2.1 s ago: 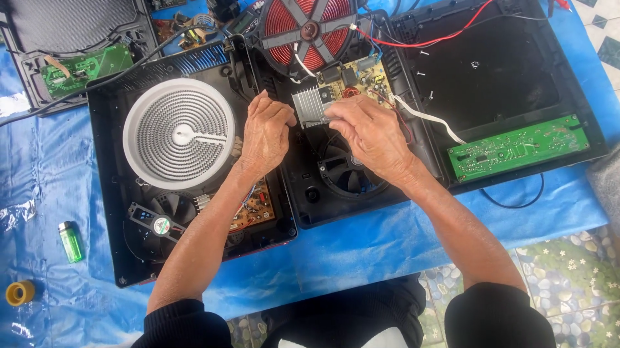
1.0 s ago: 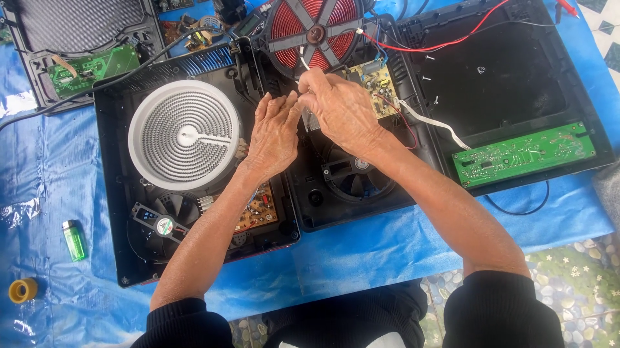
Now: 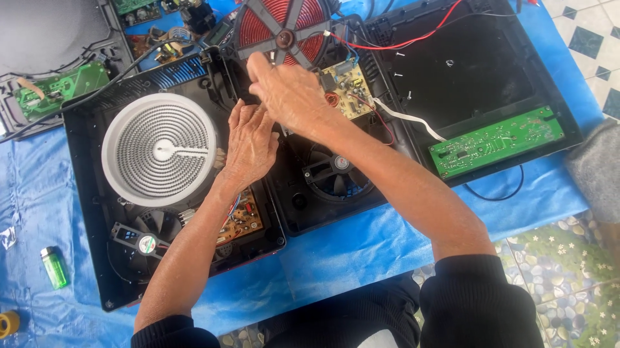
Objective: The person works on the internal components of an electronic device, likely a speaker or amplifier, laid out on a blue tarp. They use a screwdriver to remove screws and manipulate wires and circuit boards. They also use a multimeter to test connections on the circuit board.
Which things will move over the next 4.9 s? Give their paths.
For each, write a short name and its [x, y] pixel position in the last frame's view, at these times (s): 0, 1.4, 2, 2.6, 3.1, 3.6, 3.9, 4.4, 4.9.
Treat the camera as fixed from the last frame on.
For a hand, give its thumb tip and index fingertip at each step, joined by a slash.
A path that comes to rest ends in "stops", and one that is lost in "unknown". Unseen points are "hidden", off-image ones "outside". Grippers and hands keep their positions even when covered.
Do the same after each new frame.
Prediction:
clear-handled tester screwdriver: hidden [394, 111] [392, 129] [386, 124] [358, 135] [369, 132] [377, 130] [380, 135] [443, 107]
left hand: [268, 136]/[279, 104] [292, 126]/[283, 101] [288, 131]/[284, 101] stops
right hand: [251, 78]/[260, 74] [391, 99]/[406, 91] [371, 123]/[381, 118] [375, 123]/[384, 122] [359, 143]/[365, 140] [364, 132]/[372, 127] [373, 126]/[384, 123] [374, 133]/[383, 129] [448, 107]/[460, 106]

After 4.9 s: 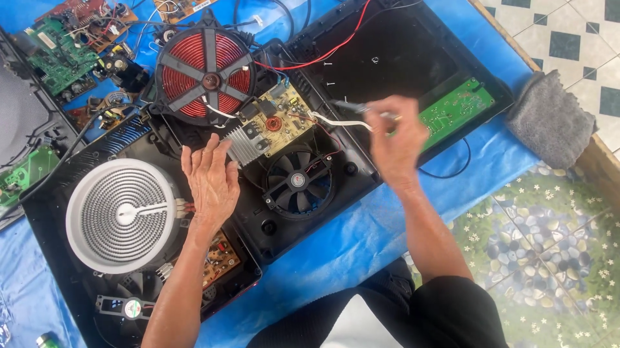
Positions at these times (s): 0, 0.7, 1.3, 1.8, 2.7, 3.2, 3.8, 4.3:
clear-handled tester screwdriver: [363, 108] [408, 104] [399, 104] [397, 104] [404, 102] stops
right hand: [367, 107]/[377, 104] [418, 115]/[422, 109] [411, 118]/[417, 107] [411, 114]/[416, 109] [412, 115]/[419, 107] [411, 116]/[420, 109] [409, 117]/[418, 106] [415, 16]/outside

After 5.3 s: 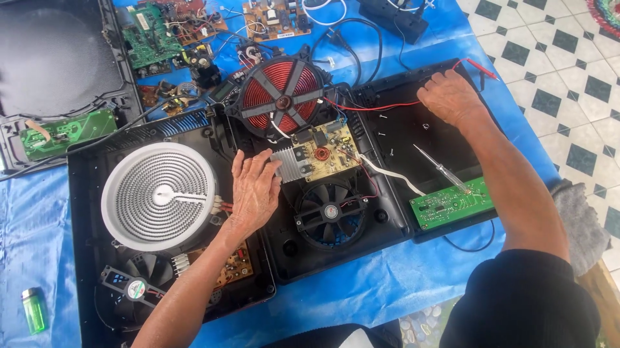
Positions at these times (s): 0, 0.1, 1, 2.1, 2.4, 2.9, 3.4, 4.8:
red multimeter probe with lead: [481, 69] [481, 70] [495, 121] [299, 239] [278, 230] [331, 223] [336, 222] [362, 128]
black multimeter probe with lead: [482, 81] [481, 82] hidden [298, 232] [271, 222] [325, 230] [326, 232] [296, 163]
left hand: [279, 178]/[279, 162] [279, 178]/[278, 163] [279, 183]/[282, 157] [316, 250]/[324, 243] [288, 232]/[303, 225] [334, 237]/[339, 241] [336, 233]/[336, 240] [309, 165]/[310, 157]
right hand: [426, 93]/[429, 94] [427, 98]/[429, 94] [462, 37]/[462, 45] [338, 133]/[341, 93] [369, 169]/[372, 147] [331, 235]/[321, 224] [335, 231]/[332, 219] [341, 137]/[338, 133]

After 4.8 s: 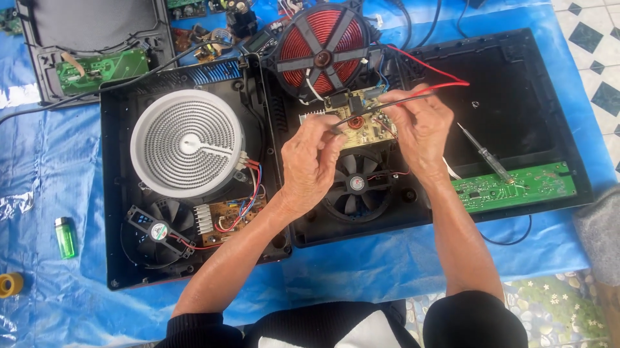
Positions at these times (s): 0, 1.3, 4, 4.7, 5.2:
red multimeter probe with lead: [415, 95] [367, 103] [380, 102] [375, 94] [366, 99]
black multimeter probe with lead: [330, 129] [287, 119] [318, 117] [297, 130] [300, 133]
left hand: [342, 133]/[344, 125] [299, 117]/[302, 109] [322, 123]/[316, 110] [305, 128]/[309, 123] [310, 132]/[313, 127]
right hand: [382, 106]/[379, 101] [367, 112]/[362, 102] [381, 108]/[375, 101] [371, 97]/[370, 91] [360, 98]/[358, 93]

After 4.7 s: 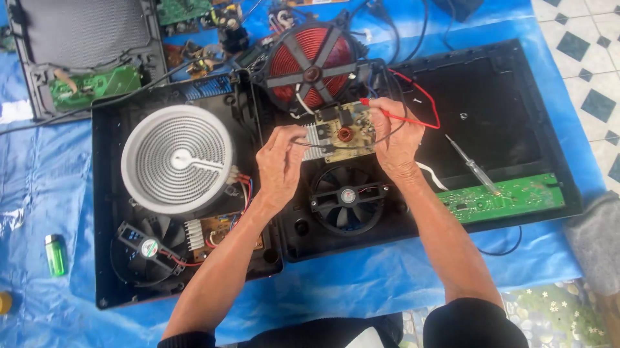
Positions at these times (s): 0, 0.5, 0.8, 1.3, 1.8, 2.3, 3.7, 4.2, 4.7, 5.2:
red multimeter probe with lead: [372, 105] [363, 111] [359, 113] [363, 112] [362, 122] [350, 140] [336, 148] stops
right hand: [367, 109]/[367, 103] [357, 110]/[355, 105] [352, 114]/[352, 108] [357, 111]/[358, 109] [375, 108]/[364, 113] [355, 129]/[356, 131] [339, 143]/[334, 139] stops

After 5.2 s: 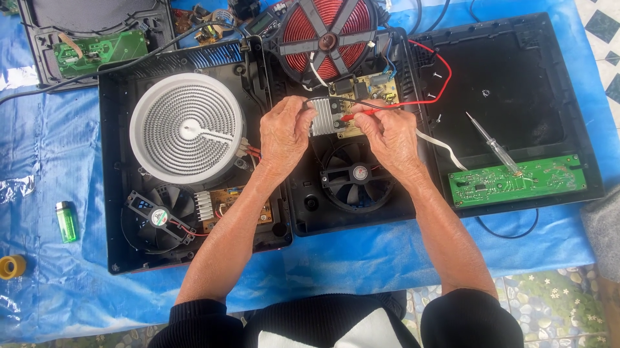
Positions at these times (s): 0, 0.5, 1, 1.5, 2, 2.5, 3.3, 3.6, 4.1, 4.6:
red multimeter probe with lead: [354, 116] [350, 119] [350, 120] [348, 120] [350, 119] [356, 116] [374, 106] [366, 105] [361, 105] [368, 102]
right hand: [356, 111]/[352, 107] [352, 115]/[347, 112] [350, 115]/[346, 113] [349, 119]/[348, 116] [350, 120]/[351, 115] [349, 116]/[349, 111] [382, 96]/[381, 97] [365, 102]/[369, 99] [355, 105]/[360, 104] [366, 99]/[368, 100]

